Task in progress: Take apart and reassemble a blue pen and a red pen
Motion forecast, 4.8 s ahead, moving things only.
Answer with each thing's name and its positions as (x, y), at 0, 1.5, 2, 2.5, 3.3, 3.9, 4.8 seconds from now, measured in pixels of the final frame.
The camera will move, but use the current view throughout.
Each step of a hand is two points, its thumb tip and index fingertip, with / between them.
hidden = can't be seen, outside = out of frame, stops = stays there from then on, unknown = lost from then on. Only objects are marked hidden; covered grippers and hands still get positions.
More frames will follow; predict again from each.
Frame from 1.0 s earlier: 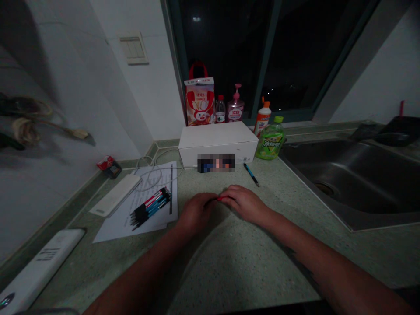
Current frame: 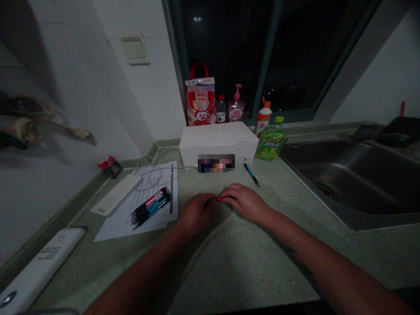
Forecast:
red pen: (221, 199) (229, 192) (223, 198) (227, 192) (234, 189) stops
black pen grip section: (209, 201) (204, 199) (210, 202) (208, 200) (211, 203) (220, 195) (224, 195)
thin white ink refill: hidden (217, 195) (219, 200) (224, 196) (223, 201) (222, 206) (222, 206)
left hand: (213, 200)/(218, 200) (206, 199)/(208, 200) (214, 202)/(217, 201) (211, 199)/(214, 199) (217, 202)/(221, 192) (212, 196)/(213, 198) (213, 196)/(214, 200)
right hand: (223, 199)/(221, 199) (231, 193)/(227, 193) (223, 201)/(222, 201) (233, 193)/(229, 194) (222, 206)/(218, 200) (226, 196)/(224, 195) (226, 198)/(223, 196)

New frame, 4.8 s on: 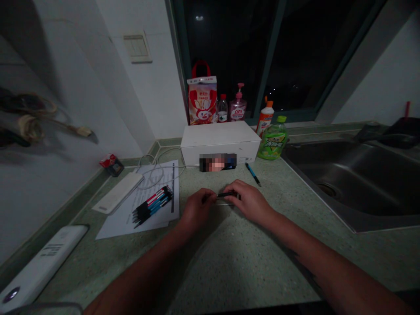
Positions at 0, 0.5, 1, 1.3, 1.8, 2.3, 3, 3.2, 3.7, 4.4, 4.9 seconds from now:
black pen grip section: (225, 194) (223, 196) (227, 210) (224, 206) (225, 198) (227, 200) (226, 199) (223, 197) (220, 196) (224, 195) (229, 210)
left hand: (214, 195)/(215, 199) (214, 196)/(215, 200) (205, 202)/(209, 204) (208, 203)/(212, 203) (217, 200)/(217, 201) (218, 199)/(217, 201) (217, 199)/(217, 199) (218, 199)/(218, 199) (217, 197)/(217, 197) (216, 197)/(217, 197) (219, 209)/(223, 209)
right hand: (227, 197)/(224, 195) (224, 199)/(221, 196) (228, 213)/(222, 209) (227, 208)/(224, 206) (226, 201)/(224, 199) (225, 201)/(223, 201) (225, 200)/(223, 200) (225, 194)/(221, 196) (224, 196)/(223, 199) (223, 200)/(223, 199) (228, 196)/(228, 199)

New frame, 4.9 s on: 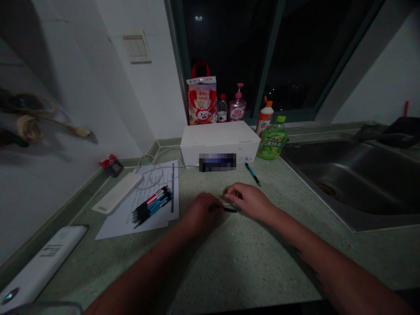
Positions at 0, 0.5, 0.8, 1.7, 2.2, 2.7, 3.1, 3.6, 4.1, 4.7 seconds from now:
red pen: (228, 190) (228, 190) (228, 190) (230, 192) (231, 193) (228, 193) (226, 191) (233, 185) (235, 185) (226, 190)
thin white ink refill: (226, 204) (223, 203) (223, 202) (227, 204) (227, 204) (227, 204) (227, 204) (230, 206) (218, 186) (218, 190)
left hand: (219, 210)/(223, 209) (212, 200)/(216, 200) (210, 200)/(213, 203) (216, 200)/(220, 198) (218, 199)/(219, 201) (215, 187)/(216, 190) (217, 189)/(217, 190) (215, 203)/(218, 205) (205, 187)/(209, 189) (215, 195)/(217, 185)
right hand: (228, 197)/(228, 200) (234, 202)/(233, 204) (234, 200)/(234, 203) (226, 196)/(226, 195) (232, 192)/(233, 192) (227, 196)/(226, 193) (227, 195)/(225, 193) (231, 188)/(231, 187) (235, 186)/(231, 185) (230, 193)/(220, 190)

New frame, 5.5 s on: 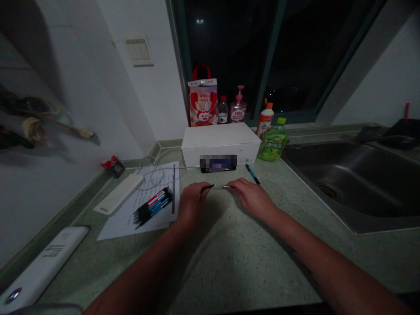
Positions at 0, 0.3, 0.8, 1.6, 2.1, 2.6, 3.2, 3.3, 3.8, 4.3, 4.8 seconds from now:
red pen: (232, 186) (228, 191) (224, 198) (223, 194) (223, 195) (222, 195) (229, 192) (229, 192) (230, 189) (230, 188) (257, 171)
black pen grip section: (207, 187) (212, 193) (211, 198) (217, 194) (216, 195) (216, 195) (221, 200) (221, 200) (222, 198) (221, 198) hidden
left hand: (206, 189)/(210, 187) (211, 194)/(216, 193) (214, 199)/(217, 198) (214, 194)/(215, 194) (215, 195)/(214, 193) (215, 196)/(215, 196) (221, 204)/(221, 204) (221, 204)/(220, 204) (220, 203)/(219, 203) (220, 204)/(221, 202) (221, 207)/(225, 201)
right hand: (236, 190)/(226, 187) (234, 194)/(223, 192) (226, 198)/(223, 198) (226, 195)/(223, 197) (226, 195)/(224, 197) (225, 195)/(224, 197) (232, 182)/(229, 172) (232, 181)/(229, 173) (227, 187)/(226, 186) (224, 193)/(222, 190) (257, 173)/(259, 170)

